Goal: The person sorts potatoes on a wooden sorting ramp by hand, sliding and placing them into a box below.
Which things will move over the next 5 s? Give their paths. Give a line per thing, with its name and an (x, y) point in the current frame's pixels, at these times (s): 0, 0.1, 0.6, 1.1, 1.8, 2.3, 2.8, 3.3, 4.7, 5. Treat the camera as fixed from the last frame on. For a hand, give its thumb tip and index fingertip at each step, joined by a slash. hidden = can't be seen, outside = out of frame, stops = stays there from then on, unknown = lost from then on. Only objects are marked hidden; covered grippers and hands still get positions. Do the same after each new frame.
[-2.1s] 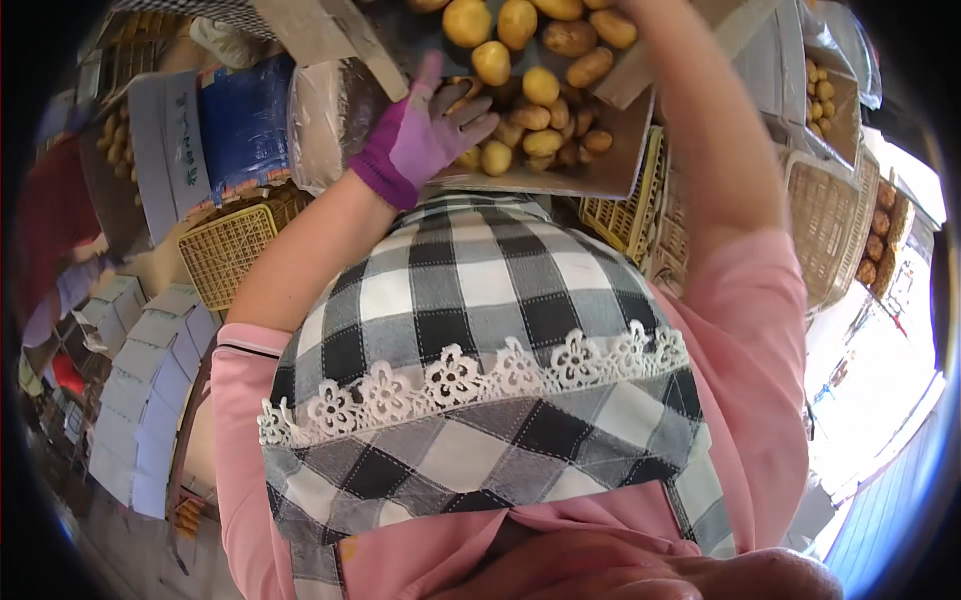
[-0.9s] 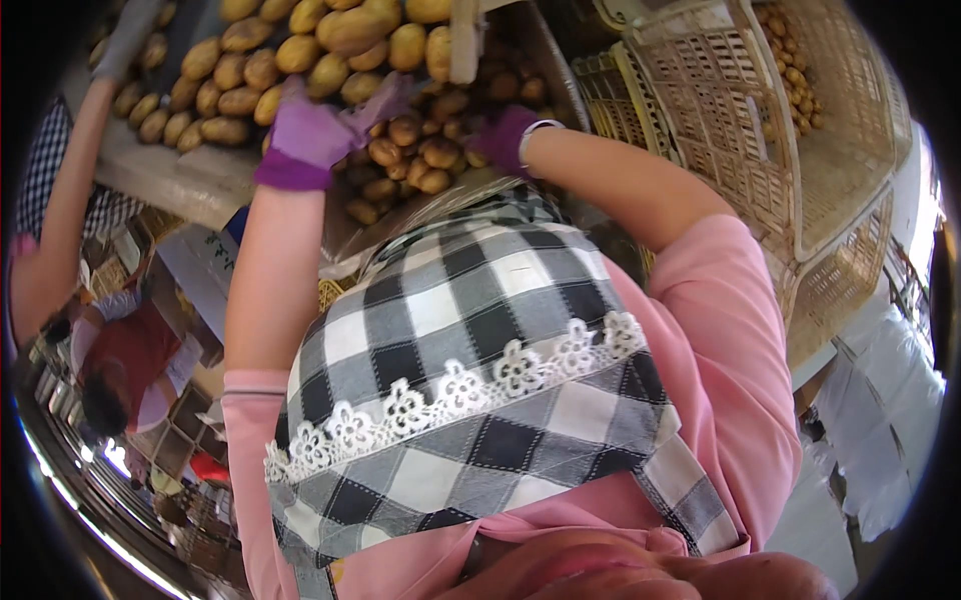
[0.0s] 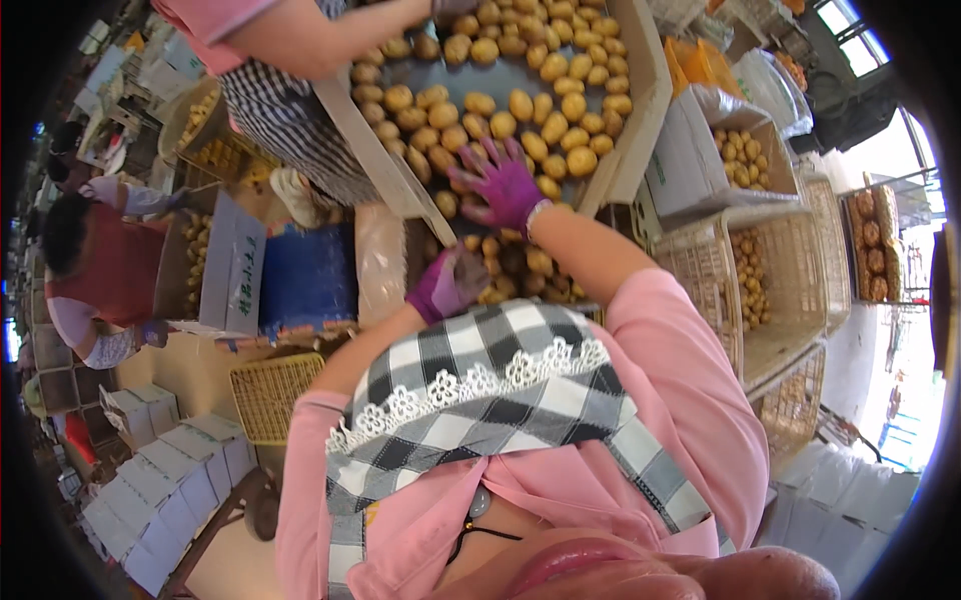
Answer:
white plastic-lined carton with green lettering: hidden hidden hidden hidden (487, 468) (489, 462) (409, 481) (375, 448) (487, 272) (477, 281)
left hand: (458, 242)/(458, 265) (457, 249)/(454, 270) (462, 268)/(466, 275) (378, 319)/(374, 301) (467, 454)/(459, 459) (497, 491)/(511, 486) (413, 485)/(416, 493) (391, 458)/(372, 467) (416, 270)/(403, 259) (412, 299)/(400, 285)
right hand: (467, 207)/(453, 171) (472, 211)/(457, 176) (474, 211)/(461, 176) (469, 210)/(453, 173) (469, 172)/(457, 136) (489, 187)/(469, 149) (471, 204)/(457, 167) (451, 213)/(435, 174) (467, 218)/(449, 181) (449, 193)/(443, 151)

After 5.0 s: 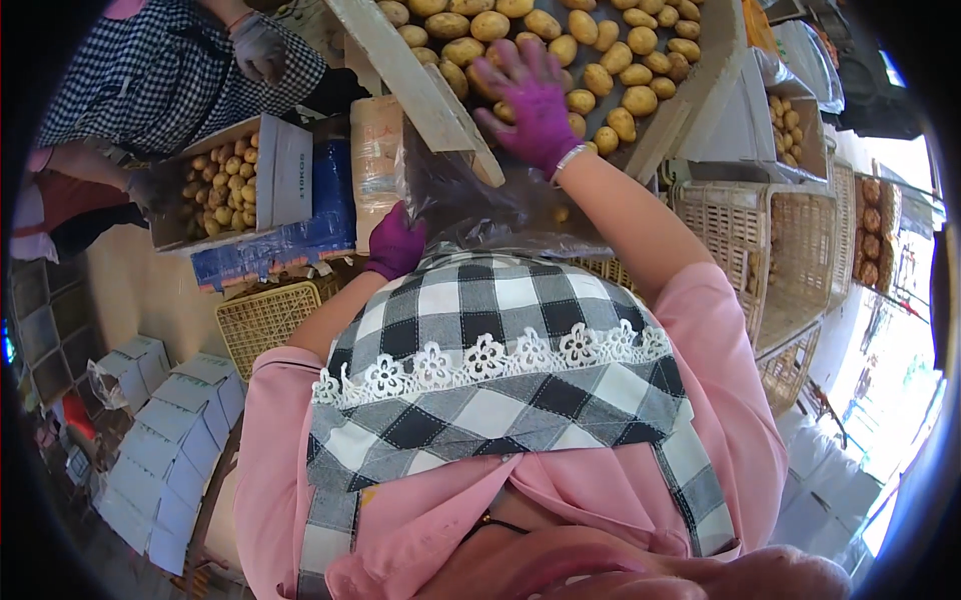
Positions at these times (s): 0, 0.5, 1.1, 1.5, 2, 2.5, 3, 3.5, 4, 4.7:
white plastic-lined carton with green lettering: (503, 210) (542, 209) (560, 202) stops
left hand: (424, 224)/(409, 207) (422, 215)/(393, 187) (466, 148)/(503, 160) (467, 155)/(509, 162) (510, 184)/(484, 158) (484, 169)/(495, 164) (469, 149)/(497, 161) (496, 168)/(507, 162) (464, 143)/(512, 162) (494, 169)/(479, 152)
right hand: (481, 111)/(478, 61) outside (555, 50)/(563, 17) (566, 158)/(552, 129) (533, 158)/(512, 116) (585, 16)/outside outside (569, 104)/(568, 89) (621, 22)/(620, 10) (542, 130)/(500, 103)

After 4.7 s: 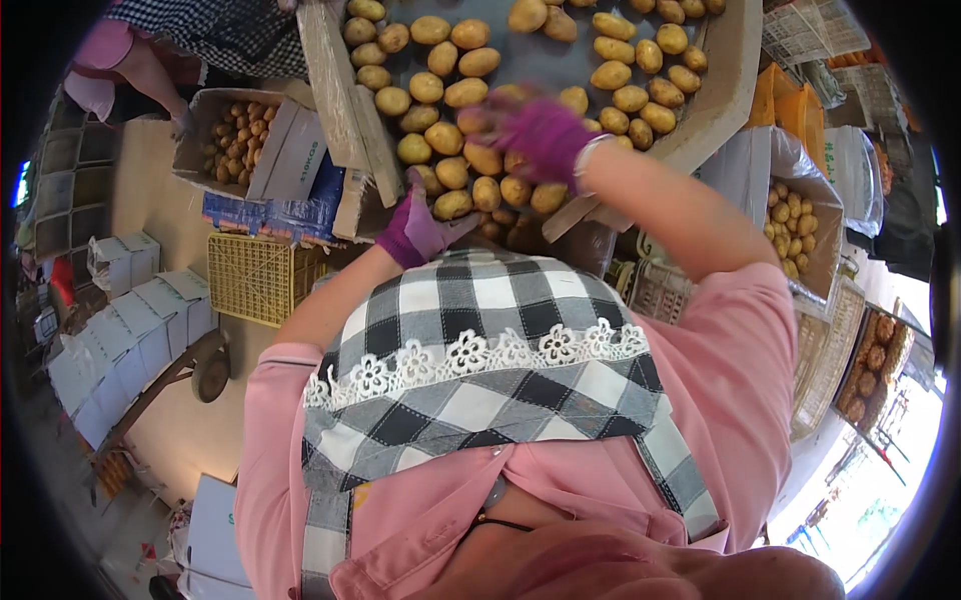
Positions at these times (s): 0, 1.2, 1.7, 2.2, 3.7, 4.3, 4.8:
left hand: (457, 195)/(455, 174) (448, 167)/(478, 185) (467, 231)/(464, 198) (471, 172)/(504, 186) (466, 170)/(487, 181) (440, 156)/(486, 182) (480, 230)/(482, 209)
right hand: (515, 168)/(481, 132) (533, 39)/(583, 18) (510, 110)/(517, 55) (563, 88)/(557, 57) (629, 47)/(628, 20) (792, 67)/(837, 71) (441, 168)/(438, 132)

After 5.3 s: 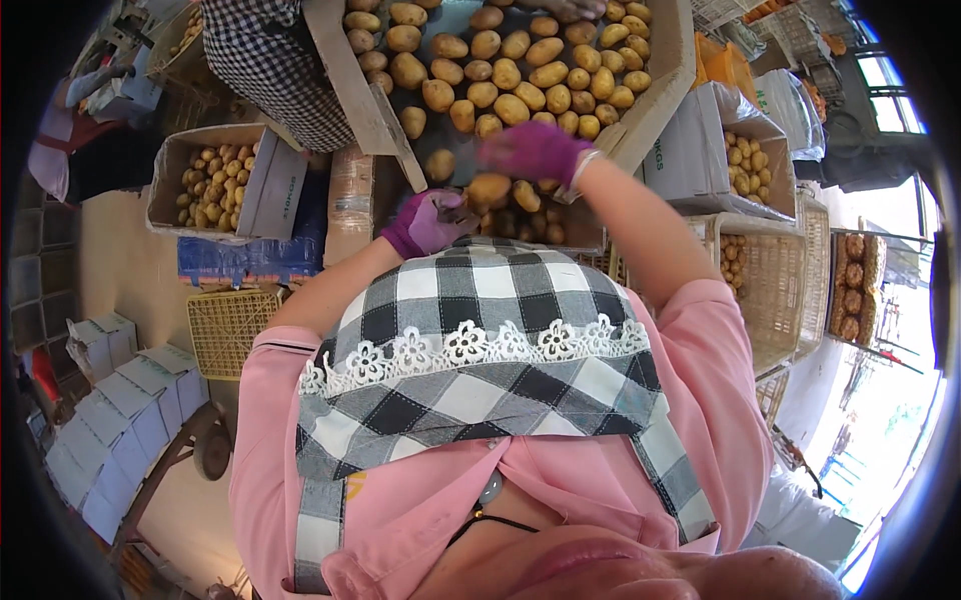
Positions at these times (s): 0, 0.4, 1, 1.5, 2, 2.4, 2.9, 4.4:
left hand: (475, 215)/(467, 213) (419, 155)/(469, 172) (454, 221)/(455, 212) (429, 177)/(454, 184) (418, 173)/(482, 183) (408, 161)/(457, 193) (437, 184)/(458, 180) (451, 200)/(432, 186)
right hand: (494, 154)/(480, 132) (446, 166)/(443, 121) (474, 176)/(461, 150) (421, 132)/(410, 120) (676, 92)/(700, 73) (586, 32)/(605, 10) (447, 177)/(424, 150) (589, 41)/(604, 23)

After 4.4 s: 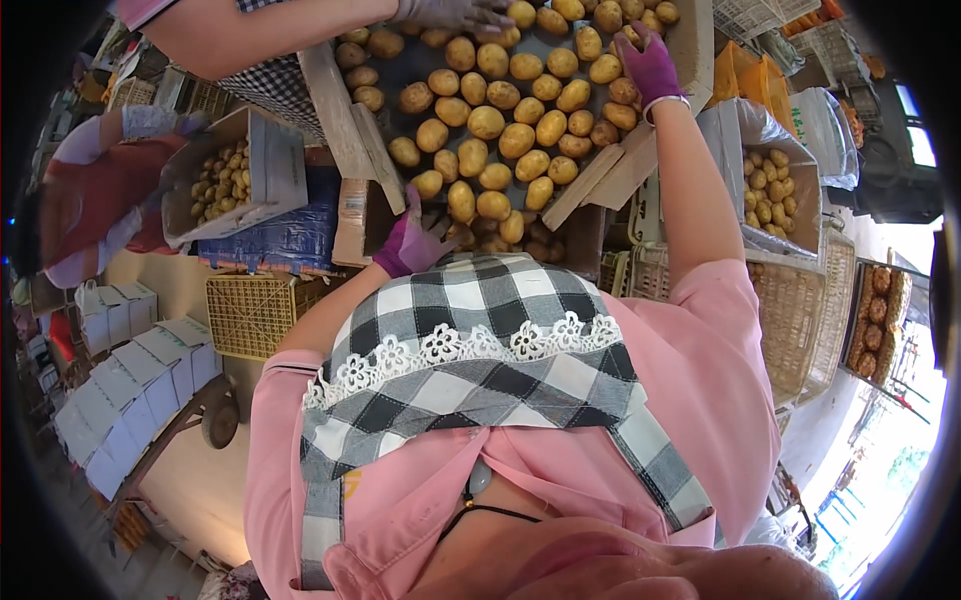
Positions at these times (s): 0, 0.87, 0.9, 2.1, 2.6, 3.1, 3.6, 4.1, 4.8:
left hand: (451, 210)/(438, 192) (464, 235)/(428, 177) (465, 237)/(425, 175) (453, 206)/(469, 205) (454, 205)/(466, 195) (450, 192)/(473, 197) (459, 124)/(483, 154) (466, 122)/(494, 147) (348, 325)/(362, 309)
right hand: (599, 48)/(618, 29) (487, 188)/(472, 158) (511, 160)/(502, 134) (619, 55)/(624, 45) (444, 204)/(439, 166) (519, 120)/(537, 84) (496, 261)/(505, 247) (485, 215)/(479, 195) (456, 133)/(453, 86)

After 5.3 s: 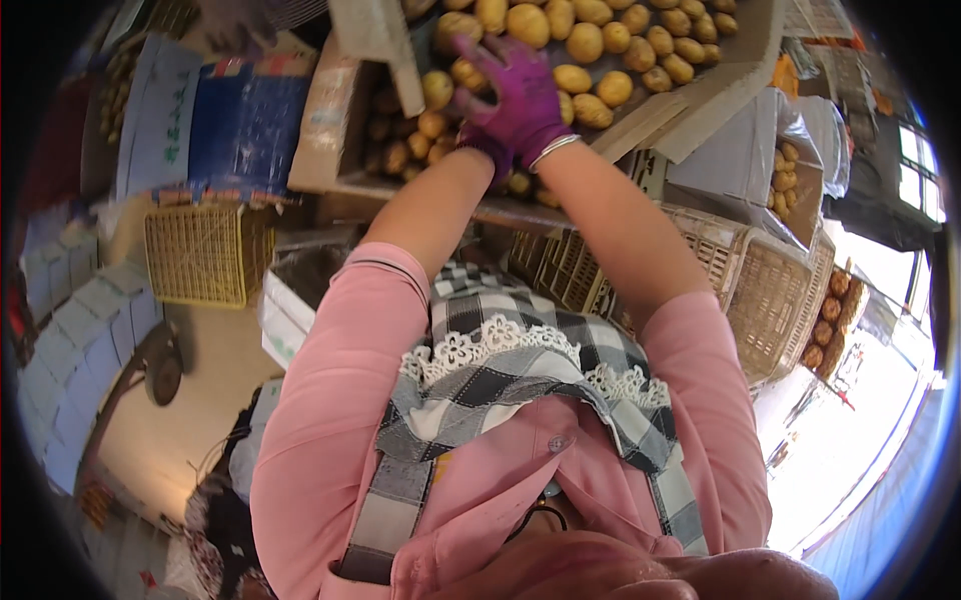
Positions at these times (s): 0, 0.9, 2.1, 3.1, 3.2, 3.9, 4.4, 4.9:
white plastic-lined carton with green lettering: (308, 297) hidden (319, 386) (510, 200) (513, 199) (466, 187) (504, 205) (504, 205)
right hand: (458, 90)/(456, 39) (390, 98)/(392, 41) (449, 142)/(445, 94) (435, 121)/(438, 74) (435, 121)/(438, 75) (545, 58)/(578, 28) (615, 16)/(631, 9) outside

